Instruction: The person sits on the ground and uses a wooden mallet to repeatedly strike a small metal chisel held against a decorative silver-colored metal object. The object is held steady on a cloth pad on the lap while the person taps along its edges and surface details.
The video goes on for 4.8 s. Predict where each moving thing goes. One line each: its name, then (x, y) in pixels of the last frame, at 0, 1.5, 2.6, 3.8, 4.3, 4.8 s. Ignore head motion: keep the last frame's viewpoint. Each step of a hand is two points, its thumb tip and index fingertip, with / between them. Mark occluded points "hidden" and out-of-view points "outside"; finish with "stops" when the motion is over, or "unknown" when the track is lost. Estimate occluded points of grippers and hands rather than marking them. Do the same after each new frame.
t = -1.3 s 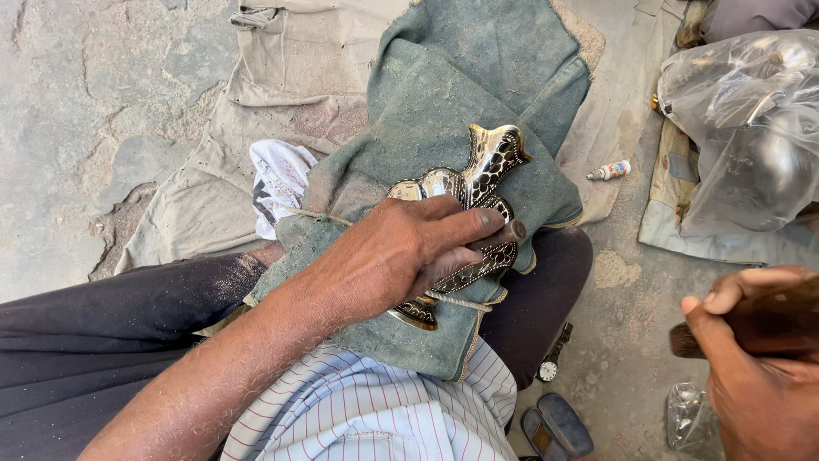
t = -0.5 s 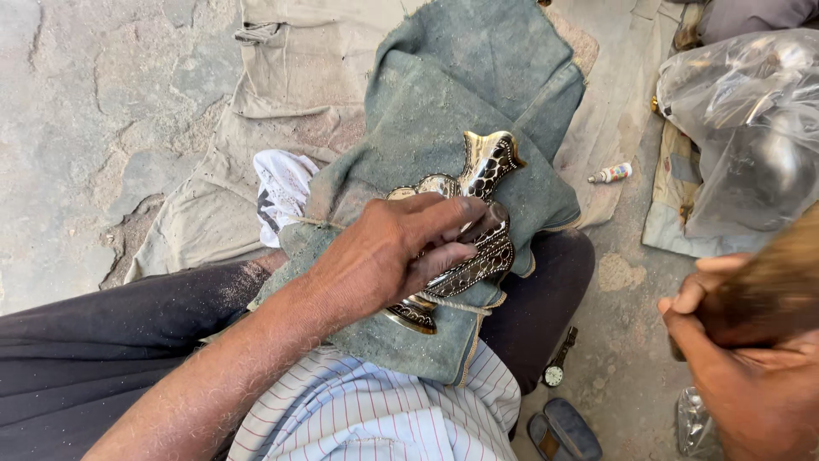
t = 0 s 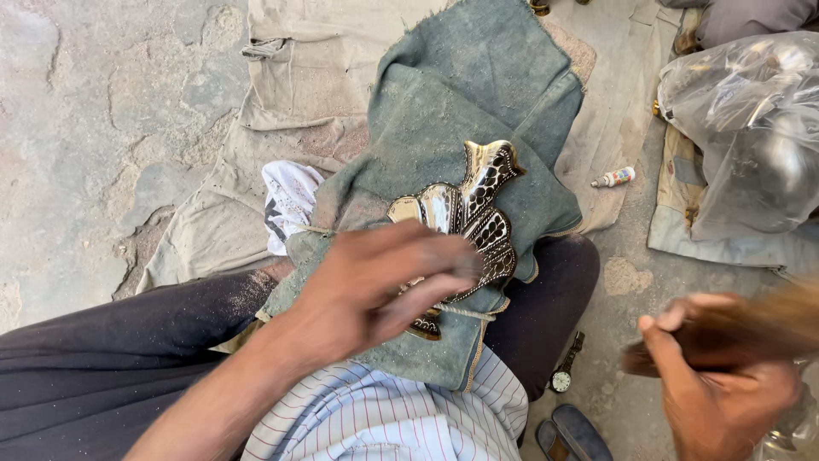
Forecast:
wooden mallet stick: (742, 336) (575, 314) (655, 274) (548, 319) (545, 314) (544, 320)
small metal chisel: (454, 269) (439, 245) (502, 196) (435, 351) (430, 299) (443, 256)
left hand: (458, 284)/(469, 253) (469, 262)/(494, 236) (498, 222)/(524, 186) (452, 382)/(443, 359) (450, 336)/(439, 318) (458, 287)/(456, 257)
right hand: (648, 318)/(681, 300) (534, 332)/(549, 320) (675, 335)/(695, 313) (516, 324)/(524, 320) stops

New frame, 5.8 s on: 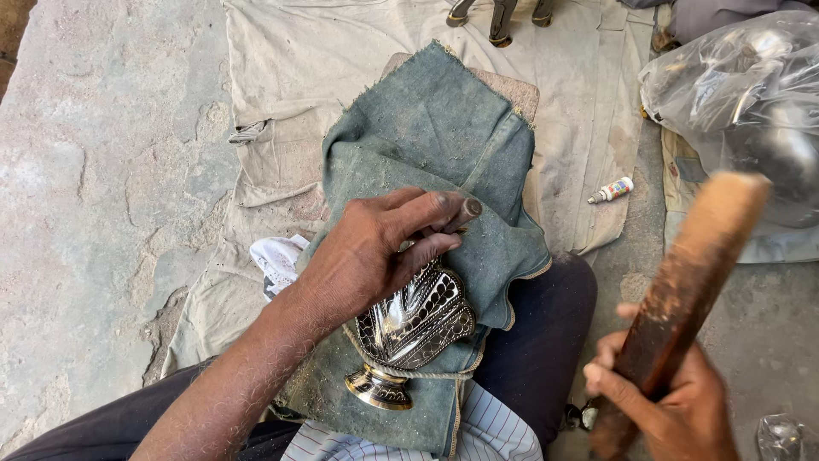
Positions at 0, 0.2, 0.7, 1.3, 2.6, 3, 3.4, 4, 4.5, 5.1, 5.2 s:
wooden mallet stick: (678, 307) (650, 272) (761, 218) (584, 365) (657, 395) (624, 400) (587, 389) (650, 380) (687, 389) (593, 378) (607, 370)
small metal chisel: (458, 216) (458, 214) (464, 217) (430, 460) (466, 368) (468, 372) (473, 369) (463, 355) (482, 359) (484, 364) (491, 367)
left hand: (458, 245)/(467, 210) (458, 246)/(470, 206) (455, 245)/(471, 204) outside (452, 388)/(471, 354) (456, 393)/(472, 358) (454, 392)/(474, 355) (450, 382)/(464, 342) (461, 380)/(488, 343) (453, 378)/(483, 343) (456, 380)/(491, 347)
right hand: (598, 373)/(618, 317) (637, 343)/(679, 280) (660, 300)/(682, 277) (548, 384)/(562, 355) (579, 455)/(598, 430) (614, 440)/(637, 407) (638, 438)/(641, 394) (601, 437)/(615, 403) (615, 420)/(630, 391) (615, 428)/(632, 389) (613, 421)/(623, 388)

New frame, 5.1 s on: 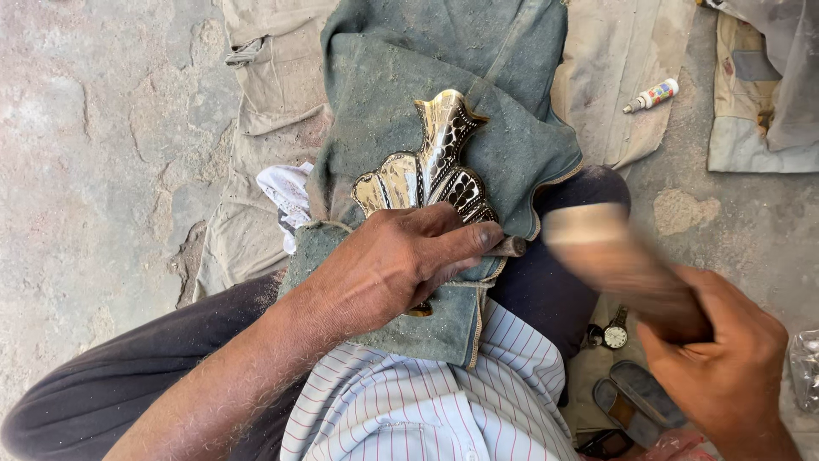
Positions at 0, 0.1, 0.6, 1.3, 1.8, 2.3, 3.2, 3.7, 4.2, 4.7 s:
wooden mallet stick: (627, 271) (644, 265) (658, 262) (600, 265) (699, 250) (631, 253) (737, 263) (604, 256) (672, 237) (616, 251)
right hand: (651, 322)/(673, 278) (649, 317)/(661, 283) (636, 301)/(663, 274) (629, 297)/(640, 267) (625, 287)/(642, 261) (621, 286)/(648, 256) (644, 293)/(661, 265) (639, 294)/(642, 254) (630, 302)/(637, 262) (638, 307)/(649, 272)

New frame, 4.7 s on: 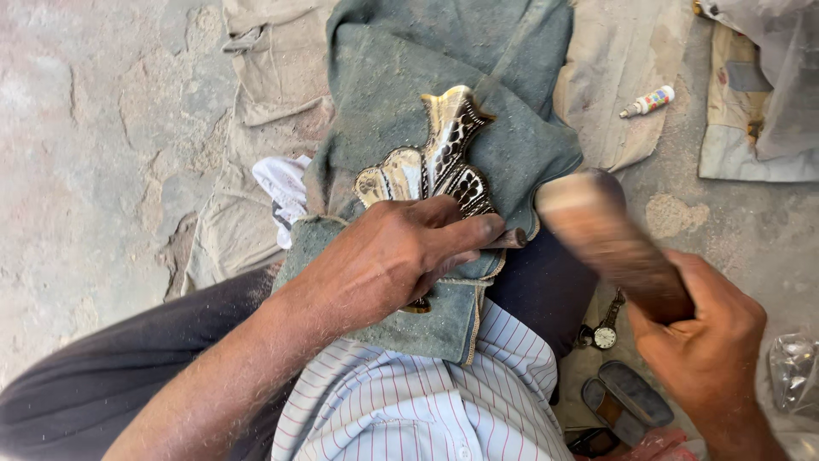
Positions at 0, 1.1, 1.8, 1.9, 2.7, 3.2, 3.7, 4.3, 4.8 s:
wooden mallet stick: (614, 250) (722, 273) (733, 311) (592, 284) (661, 280) (611, 293) (609, 308) (728, 191) (657, 193)
small metal chisel: (503, 239) (520, 240) (522, 239) (519, 242) (521, 246) (525, 247) (515, 198) (530, 160) (543, 166)
left hand: (468, 256)/(498, 221) (471, 253)/(514, 222) (468, 252)/(507, 224) (470, 249)/(517, 221) (481, 250)/(527, 229) (484, 251)/(535, 228) (494, 235)/(507, 187) (530, 195)/(544, 145) (527, 191)/(547, 144)
right hand: (635, 305)/(646, 271) (618, 352)/(643, 312) (637, 309)/(653, 301) (604, 359)/(627, 336) (613, 337)/(634, 313) (594, 348)/(618, 318) (568, 330)/(579, 309) (686, 276)/(709, 238) (688, 267)/(699, 230)

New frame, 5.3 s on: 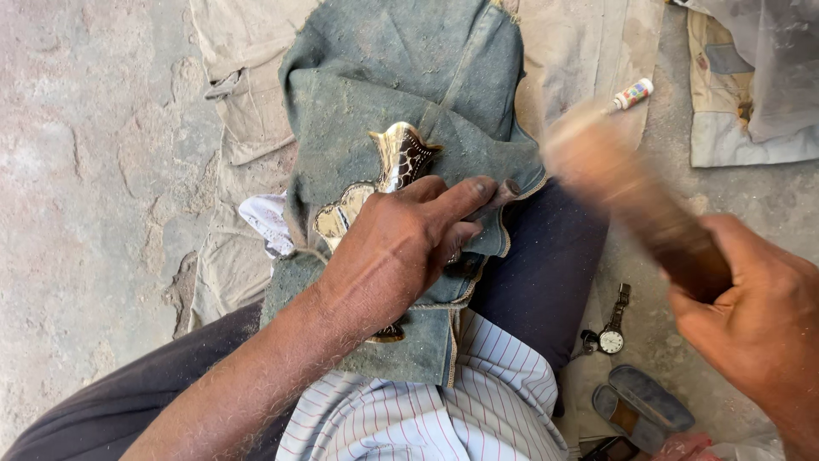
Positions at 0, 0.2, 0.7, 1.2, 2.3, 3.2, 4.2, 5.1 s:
wooden mallet stick: (637, 205) (630, 211) (651, 199) (585, 219) (593, 214) (736, 220) (651, 277) (530, 323)
small metal chisel: (493, 201) (493, 205) (487, 206) (484, 204) (495, 207) (500, 212) (477, 314) (464, 334)
left hand: (476, 230)/(492, 189) (475, 232)/(491, 190) (467, 237)/(482, 195) (464, 231)/(485, 193) (471, 240)/(491, 198) (475, 241)/(496, 199) (427, 312)/(477, 275) (437, 348)/(449, 326)
right hand: (665, 281)/(672, 256) (657, 277)/(668, 249) (646, 269)/(660, 243) (634, 290)/(640, 246) (643, 281)/(643, 239) (635, 261)/(652, 248) (578, 318)/(594, 302) (512, 335)/(525, 291)

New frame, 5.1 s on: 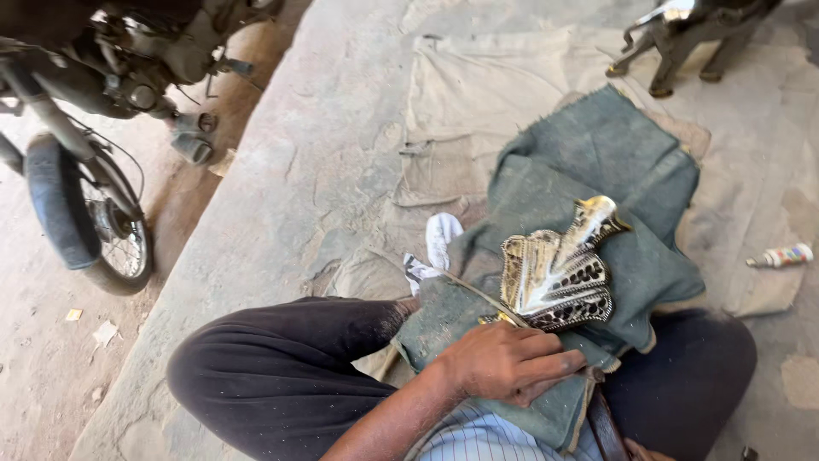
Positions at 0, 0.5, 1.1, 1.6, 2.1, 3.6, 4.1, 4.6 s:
wooden mallet stick: (607, 423) (620, 367) (670, 347) (661, 394) (646, 413) (777, 392) (732, 380) outside
small metal chisel: (589, 373) (564, 375) (538, 337) (506, 290) (601, 254) (655, 314) stops
left hand: (554, 379)/(580, 358) (545, 392)/(557, 370) (546, 389)/(566, 368) (538, 279)/(536, 247) (598, 287)/(612, 249) (617, 310)/(652, 298) (612, 313)/(653, 299) (610, 306)/(655, 298)
right hand: (583, 428)/(609, 388) (564, 373)/(590, 345) (561, 357)/(586, 336) (615, 446)/(652, 433) (623, 453)/(651, 429) (703, 447)/(729, 432) (731, 434)/(756, 403) (729, 425)/(755, 405)

